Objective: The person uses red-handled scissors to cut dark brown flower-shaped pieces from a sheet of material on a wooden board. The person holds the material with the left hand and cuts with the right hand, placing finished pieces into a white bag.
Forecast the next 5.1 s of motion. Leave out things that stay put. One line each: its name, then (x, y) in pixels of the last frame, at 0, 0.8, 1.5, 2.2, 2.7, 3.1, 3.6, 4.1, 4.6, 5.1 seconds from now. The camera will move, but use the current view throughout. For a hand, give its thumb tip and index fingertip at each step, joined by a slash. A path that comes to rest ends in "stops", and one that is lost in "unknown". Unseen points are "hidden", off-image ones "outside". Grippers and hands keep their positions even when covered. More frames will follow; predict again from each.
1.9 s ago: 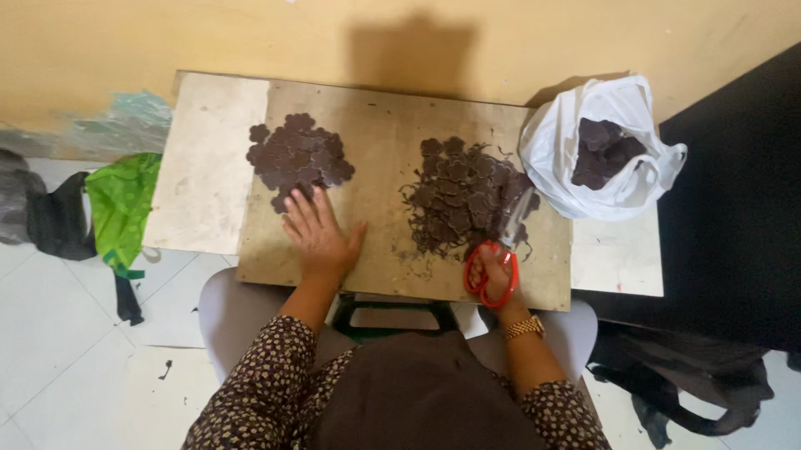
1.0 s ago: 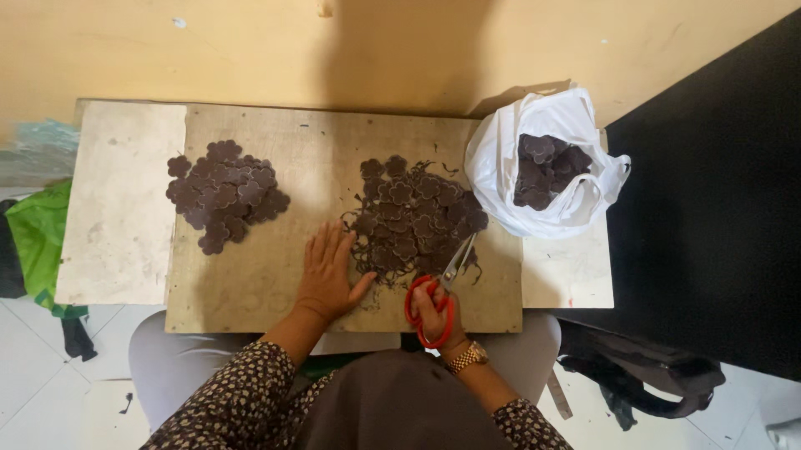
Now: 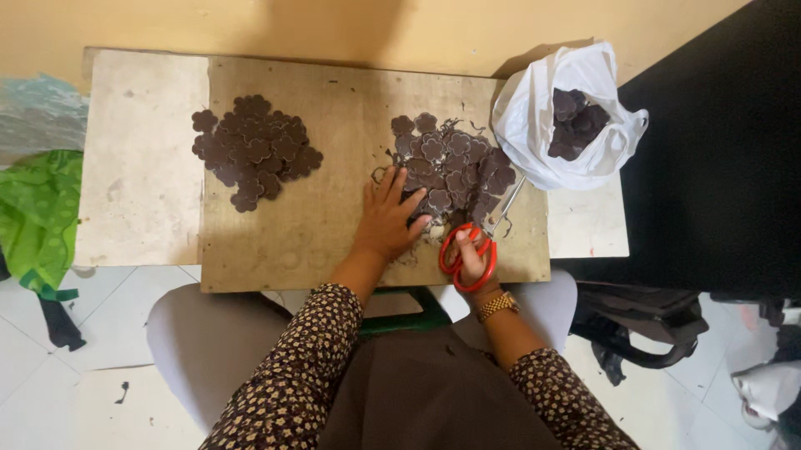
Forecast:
red-handled scissors: (483, 238) (482, 236) (477, 236) (467, 233) (462, 240) (471, 238) (484, 244) (481, 235) stops
left hand: (430, 218)/(424, 187) (424, 215)/(414, 188) (421, 216)/(412, 189) (423, 230)/(407, 187) (418, 234)/(401, 191) (423, 228)/(402, 187) (431, 228)/(422, 190) (420, 223)/(414, 196) stops
right hand: (459, 228)/(455, 242) (458, 229)/(452, 241) (454, 231)/(448, 252) (447, 237)/(442, 252) (440, 246)/(439, 262) (450, 238)/(444, 254) (463, 238)/(456, 255) (458, 230)/(452, 252) (458, 223)/(449, 240) (456, 219)/(451, 235)

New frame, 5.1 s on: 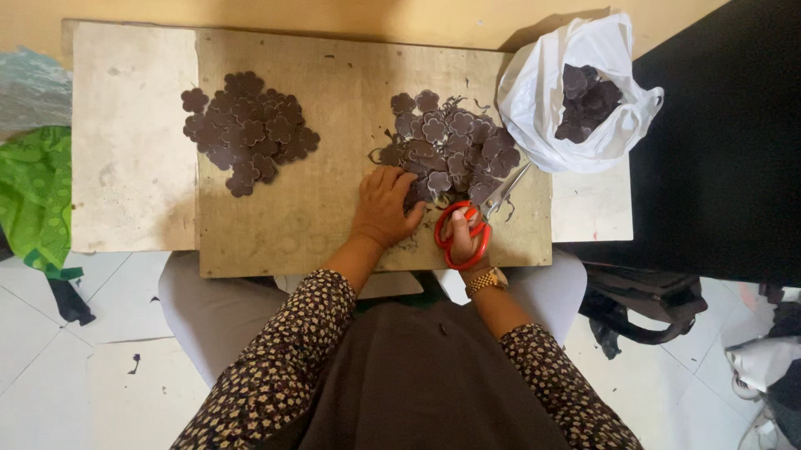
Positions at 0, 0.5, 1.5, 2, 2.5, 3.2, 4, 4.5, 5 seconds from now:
red-handled scissors: (481, 216) (478, 215) (477, 213) (478, 213) (476, 212) (493, 180) (658, 124) (656, 128) (661, 132)
dark brown flower-shaped piece: hidden hidden hidden hidden hidden (438, 147) (525, 107) (520, 139) (518, 121)
left hand: (421, 205)/(412, 175) (426, 197)/(433, 172) (441, 191)/(435, 181) (441, 190)/(437, 180) (439, 191)/(441, 179) (427, 143)/(429, 135) (502, 127)/(507, 83) (494, 141)/(516, 132) (504, 98)/(495, 74)
right hand: (457, 203)/(452, 219) (454, 203)/(447, 222) (453, 207)/(448, 221) (452, 205)/(448, 221) (451, 204)/(445, 221) (459, 178)/(449, 196) (545, 124)/(575, 122) (539, 130)/(574, 138) (545, 129)/(582, 132)

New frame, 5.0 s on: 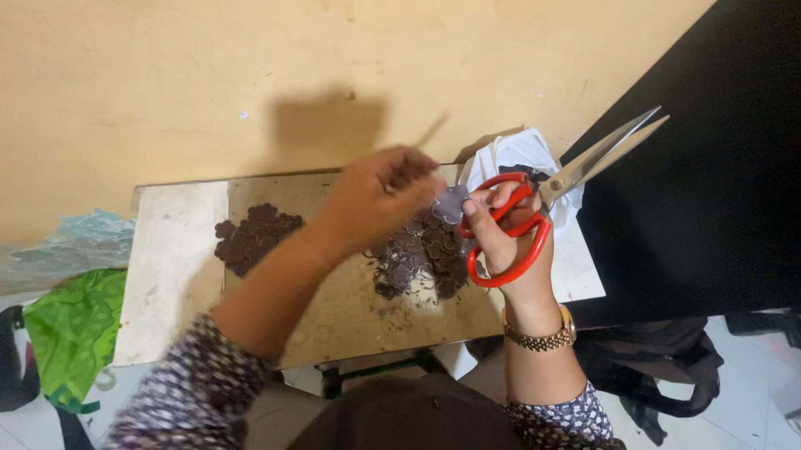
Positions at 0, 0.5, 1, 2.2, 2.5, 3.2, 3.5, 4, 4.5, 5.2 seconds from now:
red-handled scissors: (543, 196) (496, 227) (456, 255) stops
dark brown flower-shaped piece: (452, 204) (431, 180) (449, 190) (446, 194) (443, 195) (437, 198) (436, 197) (438, 201) (432, 201) (438, 204)
left hand: (435, 190)/(429, 178) (422, 192)/(421, 187) (441, 200)/(437, 199) (441, 209)/(432, 215) (438, 209)/(430, 216) (433, 209)/(422, 215) (432, 208)/(422, 213) (431, 213)/(424, 216) (430, 212)/(425, 213) (435, 215)/(428, 217)
right hand: (470, 206)/(495, 204) (450, 245)/(465, 233) (429, 280)/(420, 253) (458, 275)/(420, 266) (459, 274)/(425, 265) (453, 274)/(437, 277) (450, 266)/(436, 276) (449, 275)/(432, 274) (447, 274)/(434, 279) (452, 281)/(428, 272)

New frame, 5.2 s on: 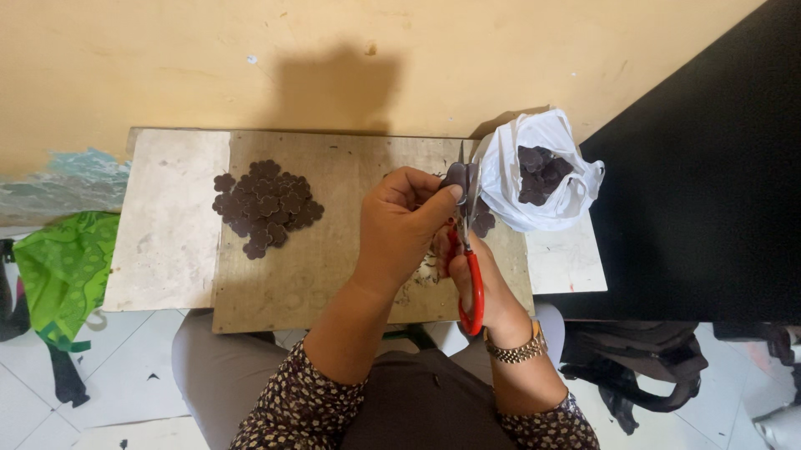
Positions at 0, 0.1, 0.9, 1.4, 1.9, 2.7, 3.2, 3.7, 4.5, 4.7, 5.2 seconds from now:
dark brown flower-shaped piece: (456, 180) (456, 180) (452, 188) (461, 193) (455, 188) (464, 202) (454, 203) (451, 203) (470, 199) (469, 198) (456, 195)
left hand: (452, 191)/(444, 193) (452, 191)/(444, 192) (449, 196)/(450, 193) (463, 203)/(458, 200) (456, 195)/(452, 194) (465, 210)/(464, 207) (452, 205)/(456, 206) (448, 208)/(450, 208) (467, 196)/(463, 205) (464, 197)/(458, 208) (453, 193)/(449, 195)
right hand: (463, 264)/(436, 250) (463, 264)/(436, 248) (461, 269)/(437, 257) (471, 278)/(434, 253) (470, 269)/(437, 254) (485, 283)/(437, 247) (485, 285)/(440, 250) (476, 281)/(437, 252) (475, 255)/(448, 249) (477, 253)/(449, 251) (470, 249)/(449, 258)

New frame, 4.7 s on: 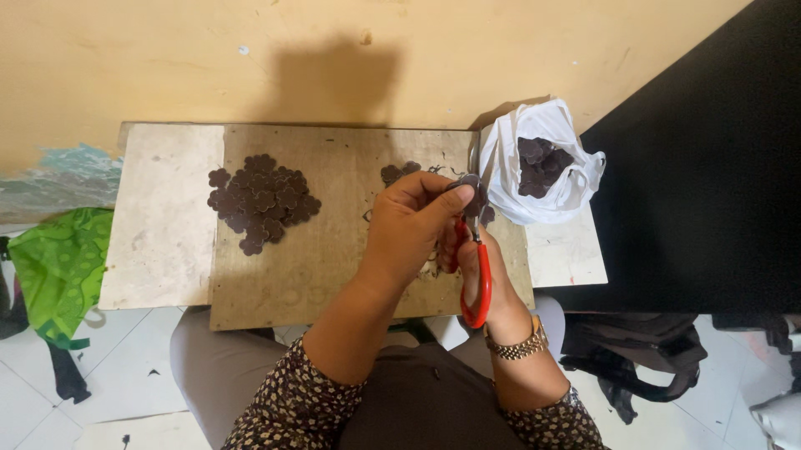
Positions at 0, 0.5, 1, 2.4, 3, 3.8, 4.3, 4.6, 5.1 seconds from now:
dark brown flower-shaped piece: (468, 193) (454, 189) (446, 191) (439, 188) (446, 178) (444, 188) (444, 189) (448, 192) (447, 196)
left hand: (462, 191)/(457, 202) (451, 187)/(448, 189) (446, 183)/(448, 187) (449, 189)/(446, 190) (450, 192)/(451, 184) (449, 198)/(448, 197) (449, 198)/(447, 199) (451, 202)/(450, 202) (452, 206)/(448, 206)
right hand: (476, 248)/(448, 246) (469, 245)/(448, 253) (460, 247)/(436, 245) (471, 251)/(455, 260) (478, 244)/(455, 252) (472, 262)/(458, 267) (475, 260)/(465, 270) (480, 269)/(454, 266) (477, 272)/(453, 266)

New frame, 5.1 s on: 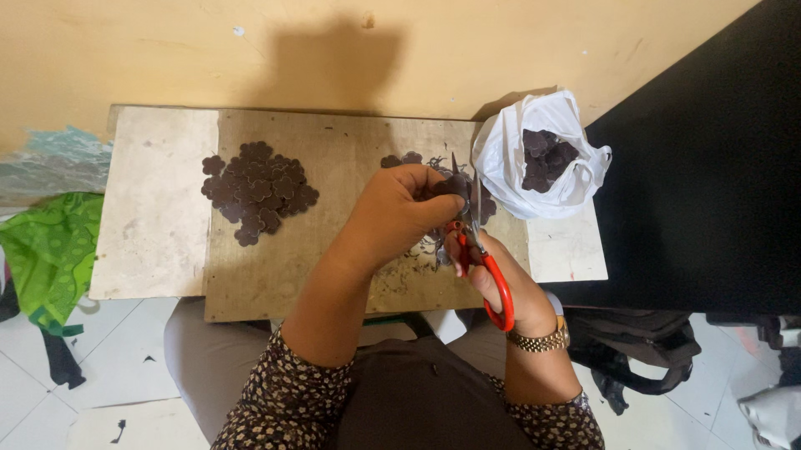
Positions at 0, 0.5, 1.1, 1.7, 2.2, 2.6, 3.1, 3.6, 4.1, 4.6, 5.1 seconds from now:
right hand: (481, 272)/(455, 263) (483, 271)/(459, 262) (474, 271)/(459, 259) (473, 261)/(458, 259) (483, 269)/(439, 240) (481, 267)/(443, 236) (479, 258)/(440, 236) (474, 265)/(432, 226) (476, 274)/(435, 231) (482, 271)/(439, 232) (485, 278)/(442, 232)

